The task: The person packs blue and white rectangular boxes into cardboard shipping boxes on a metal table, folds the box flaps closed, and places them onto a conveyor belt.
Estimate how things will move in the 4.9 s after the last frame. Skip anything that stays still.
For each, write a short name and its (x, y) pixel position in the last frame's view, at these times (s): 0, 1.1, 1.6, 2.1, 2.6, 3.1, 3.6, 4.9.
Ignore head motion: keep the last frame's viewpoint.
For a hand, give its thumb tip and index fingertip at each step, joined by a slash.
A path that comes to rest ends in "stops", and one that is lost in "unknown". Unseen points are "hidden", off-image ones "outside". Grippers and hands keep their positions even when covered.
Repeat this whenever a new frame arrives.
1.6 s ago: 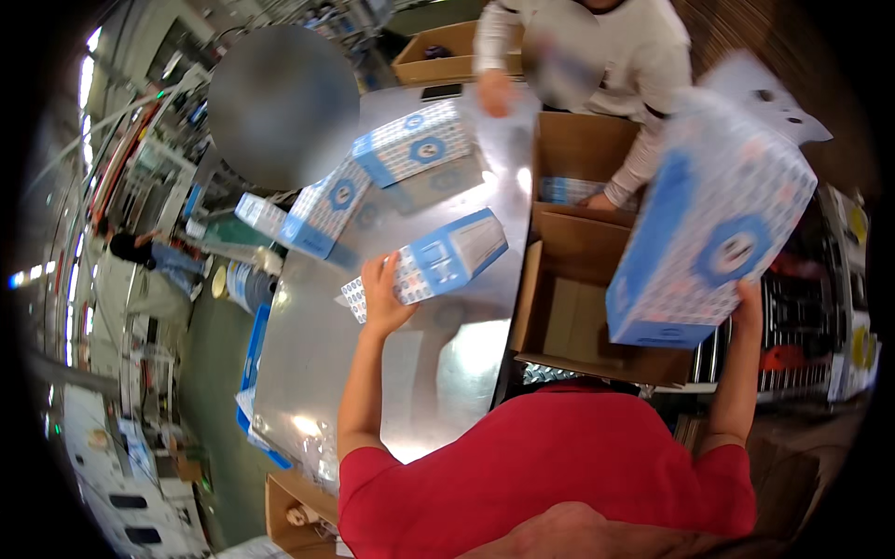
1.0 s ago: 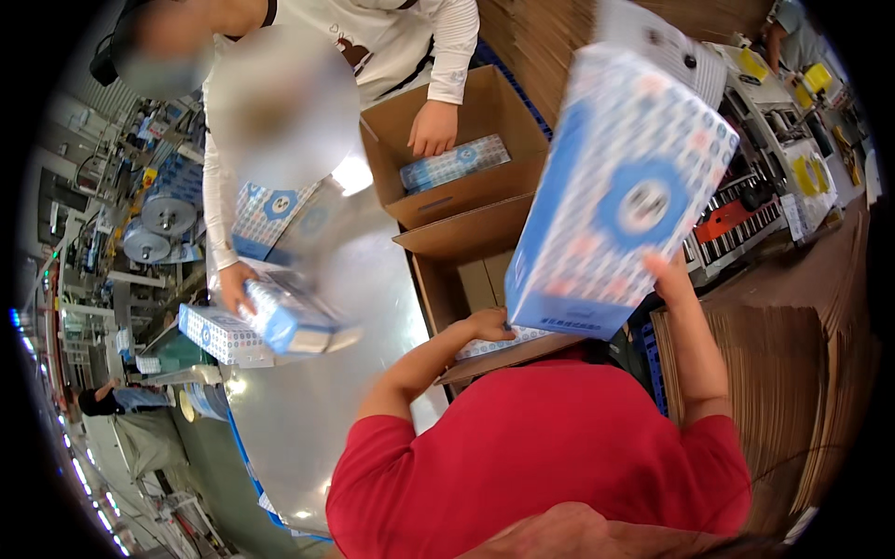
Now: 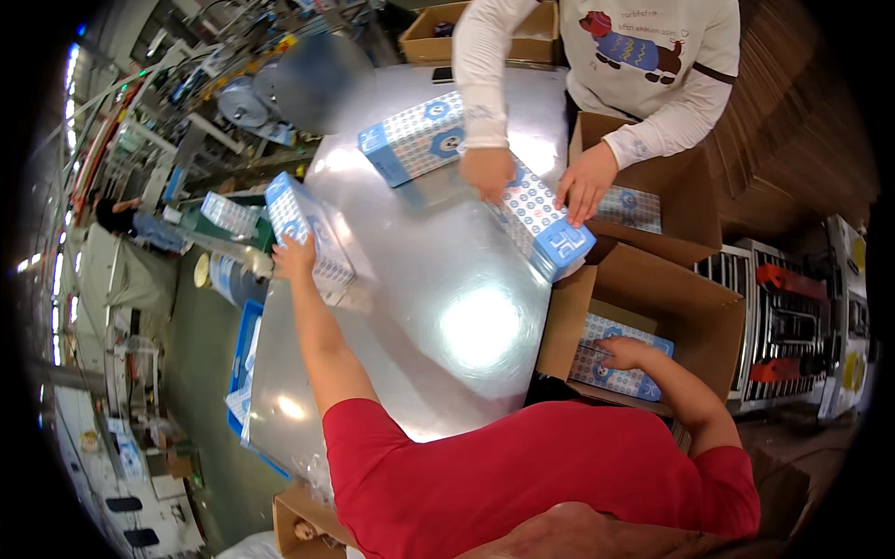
blue and white tissue pack: (306, 232) (478, 361) (478, 352) (757, 317) (761, 346) (627, 320) stops
blue and white tissue pack: (231, 215) (331, 225) (454, 315) (538, 310) (652, 383) (618, 395) (620, 382) (620, 382)
clear adhesive hooks: hidden hidden hidden hidden hidden hidden (348, 483) (348, 459)
left hand: (310, 237)/(279, 234) (361, 204)/(348, 197) (415, 329)/(405, 297) (474, 326)/(475, 285) (637, 396)/(657, 370) (612, 373)/(597, 363) (435, 444)/(414, 433) (351, 462)/(325, 444)
right hand: (603, 366)/(597, 345) (502, 379)/(458, 345) (503, 361)/(461, 335) (773, 370)/(768, 326) (772, 383)/(758, 361) (634, 327)/(615, 310) (623, 354)/(609, 317) (593, 323)/(588, 315)

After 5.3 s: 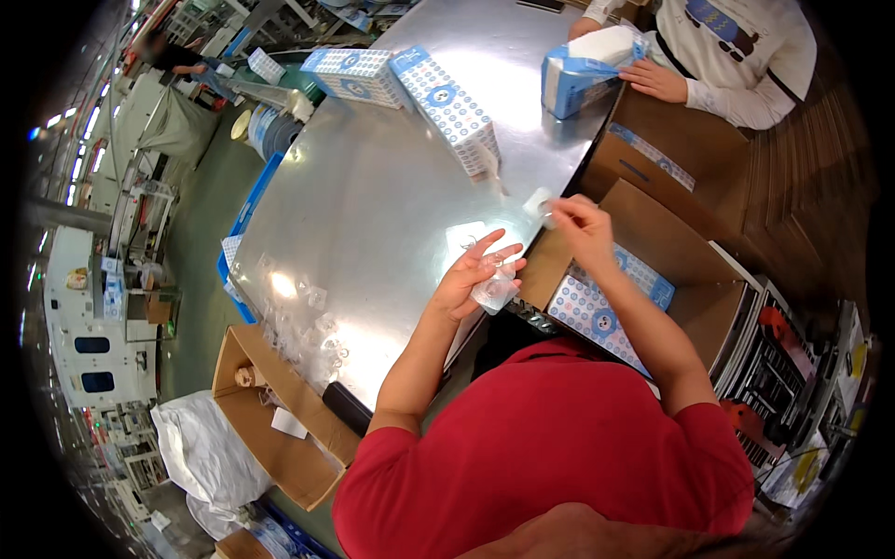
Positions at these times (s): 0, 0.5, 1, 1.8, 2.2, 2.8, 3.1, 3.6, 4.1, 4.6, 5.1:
blue and white tissue pack: (446, 109) (446, 109) (446, 109) (446, 109) (446, 109) (461, 123) (475, 241) (516, 259) (763, 365) (725, 380) (645, 257)
blue and white tissue pack: (355, 77) (355, 77) (355, 77) (355, 77) (355, 77) (355, 77) (412, 102) (389, 161) (418, 157) (719, 276) (676, 296)
clear adhesive hooks: (491, 284) (558, 279) (556, 288) (458, 272) (307, 297) hidden hidden hidden hidden hidden hidden
clear adhesive hook: (541, 207) (612, 242) (603, 246) (606, 236) hidden hidden hidden hidden hidden hidden hidden
left hand: (494, 265)/(504, 233) (565, 270)/(581, 266) (561, 273)/(574, 267) (464, 263)/(462, 259) (326, 318)/(307, 310) (392, 99)/(380, 70) (395, 125)/(394, 89) (409, 204)/(417, 212) (412, 177)/(428, 125) (635, 284)/(676, 251) (609, 297)/(622, 289)
right hand: (555, 214)/(547, 205) (618, 241)/(612, 242) (614, 250)/(612, 242) (610, 241)/(608, 240) (609, 249)/(612, 241) (450, 176)/(423, 171) (452, 270)/(393, 247) (543, 276)/(486, 243) (762, 376)/(757, 338) (743, 403)/(743, 374) (657, 317)/(675, 269)

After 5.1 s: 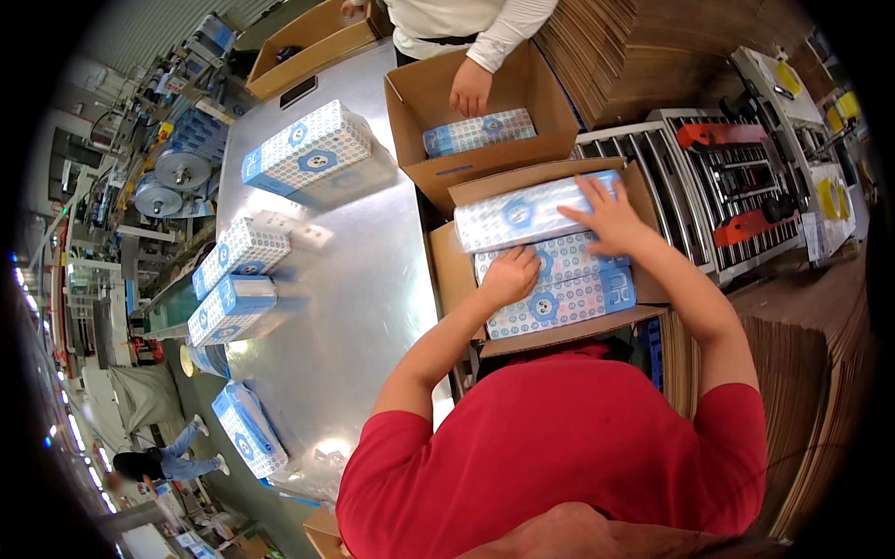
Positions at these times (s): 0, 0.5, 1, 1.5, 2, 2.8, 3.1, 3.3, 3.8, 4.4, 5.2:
blue and white tissue pack: (538, 211) (580, 207) (580, 207) (580, 207) hidden hidden hidden hidden hidden hidden hidden
blue and white tissue pack: (552, 260) (519, 262) (519, 262) (519, 262) hidden hidden hidden hidden hidden hidden hidden
brown cardboard shipping box: (548, 259) (549, 255) (568, 249) (598, 234) (605, 233) (772, 153) (776, 151) (784, 169) (784, 169) (784, 169) hidden
left hand: (533, 275)/(537, 260) (476, 250)/(455, 236) (488, 274)/(488, 262) (559, 263)/(561, 237) (538, 257)/(522, 228) (706, 159)/(680, 138) (725, 160)/(711, 134) (651, 294)/(657, 281) (483, 284)/(470, 274) (553, 308)/(555, 301) (706, 263)/(713, 257)
right hand: (581, 256)/(559, 208) (640, 203)/(654, 167) (623, 269)/(620, 220) (646, 264)/(648, 196) (636, 228)/(659, 213) (721, 173)/(727, 160) (663, 299)/(668, 282) (691, 352)/(694, 336) unknown

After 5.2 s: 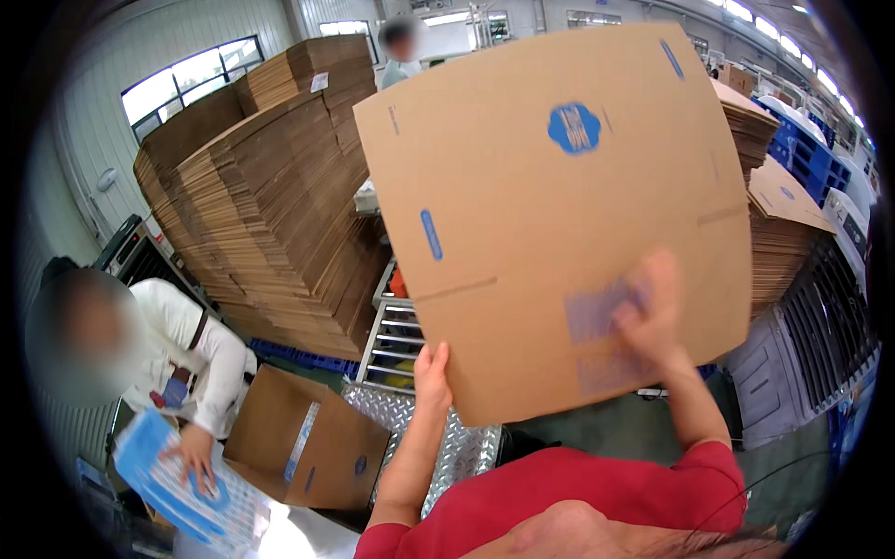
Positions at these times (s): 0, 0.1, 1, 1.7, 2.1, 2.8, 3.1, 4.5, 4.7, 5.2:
brown cardboard shipping box: (557, 224) (544, 248) (417, 411) (380, 485) (377, 494) (431, 410) (400, 444) (420, 469) (406, 480) (407, 481)
left hand: (445, 346)/(448, 335) (435, 376)/(436, 364) (377, 448)/(371, 448) (408, 539)/(396, 539) outside/(344, 546) (406, 509)/(415, 506) (408, 445)/(364, 429) (430, 532)/(431, 542) (416, 509)/(415, 507) (527, 330)/(508, 331)
right hand: (627, 311)/(637, 287) (676, 272)/(700, 243) (461, 379)/(435, 359) (434, 497)/(401, 504) (346, 478)/(321, 476) (442, 328)/(441, 337) (442, 339)/(438, 359) (439, 407)/(435, 407) (422, 441)/(418, 434) (432, 439)/(424, 433)

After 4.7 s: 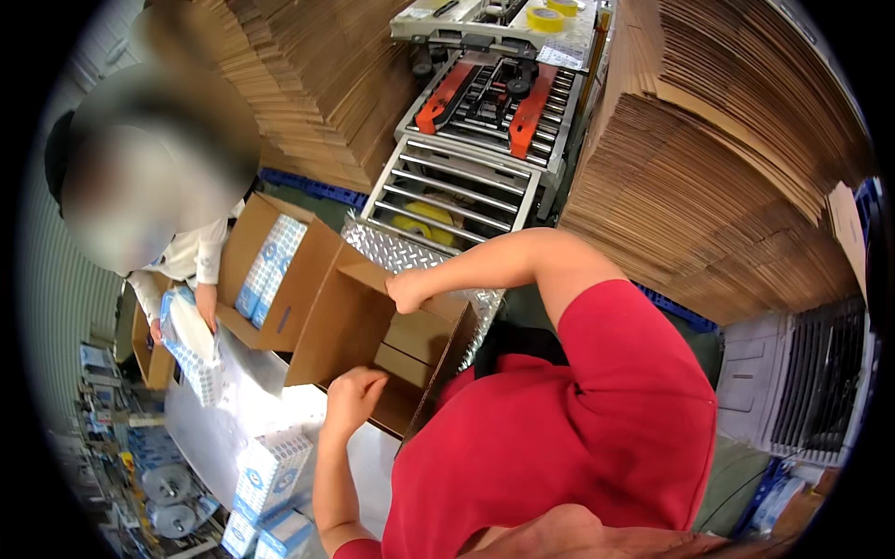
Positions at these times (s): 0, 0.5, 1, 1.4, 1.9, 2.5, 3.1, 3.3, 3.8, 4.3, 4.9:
brown cardboard shipping box: (385, 342) (384, 343) (351, 317) (356, 316) (378, 327) (394, 307) stops
crumpled blue and white tissue pack: (190, 342) (190, 342) (190, 342) (190, 342) (190, 342) (190, 342) outside outside outside outside outside
blue and white tissue pack: (271, 472) (271, 472) (271, 472) (271, 472) (271, 472) (271, 472) (286, 465) (286, 465) (287, 459) (287, 465) (281, 470)
left hand: (382, 386)/(382, 384) (565, 223)/(539, 215) (716, 339)/(712, 329) (704, 258)/(705, 265) (503, 202)/(512, 177) (326, 483)/(309, 480) outside outside outside outside outside
right hand: (409, 303)/(408, 292) (419, 304)/(413, 293) (421, 306)/(407, 292) (429, 306)/(411, 287) (455, 276)/(437, 253) (357, 414)/(324, 417) (313, 411)/(269, 422) (312, 411)/(269, 423) (314, 405)/(269, 418) (311, 404)/(267, 420) (315, 415)/(271, 424)

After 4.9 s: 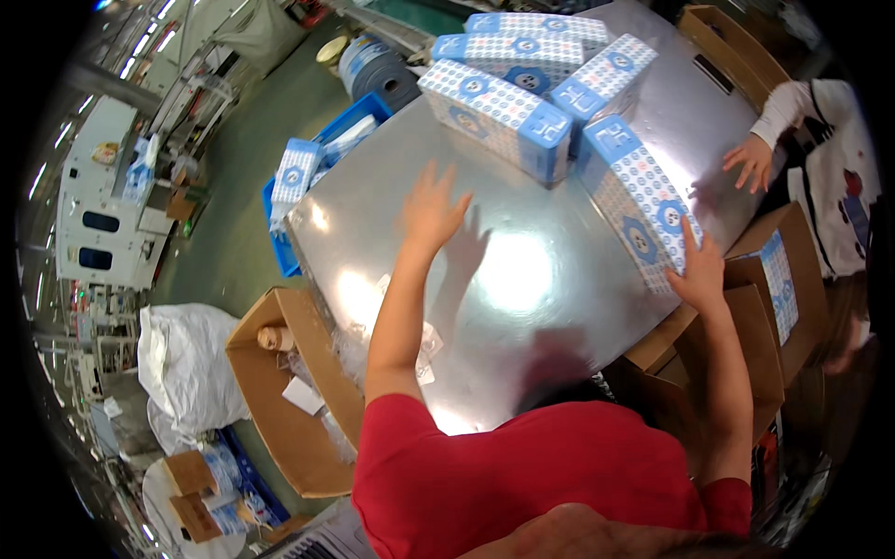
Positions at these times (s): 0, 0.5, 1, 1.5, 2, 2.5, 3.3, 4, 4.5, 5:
blue and white tissue pack: (640, 200) (645, 208) (643, 236) (630, 268) (697, 286) (764, 429) (817, 428) (772, 435) (777, 458) (756, 466)
blue and white tissue pack: (495, 117) (494, 128) (342, 224) (430, 179) (555, 193) (651, 228) (760, 309) (787, 306) (762, 330) (760, 330)
left hand: (462, 196)/(448, 168) (499, 144)/(519, 107) (344, 236)/(334, 189) (407, 198)/(396, 155) (560, 217)/(565, 160) (639, 234)/(654, 174) (750, 281)/(757, 268) (750, 322)/(773, 268) (707, 363)/(730, 384) (717, 338)/(738, 360)
right hand: (673, 272)/(687, 218) (659, 293)/(681, 240) (661, 292)/(648, 250) (635, 284)/(609, 249) (718, 334)/(743, 284) (754, 450)/(760, 432) (810, 399)/(817, 385) (764, 419)/(767, 390) (767, 451)/(771, 415) (743, 461)/(741, 428)

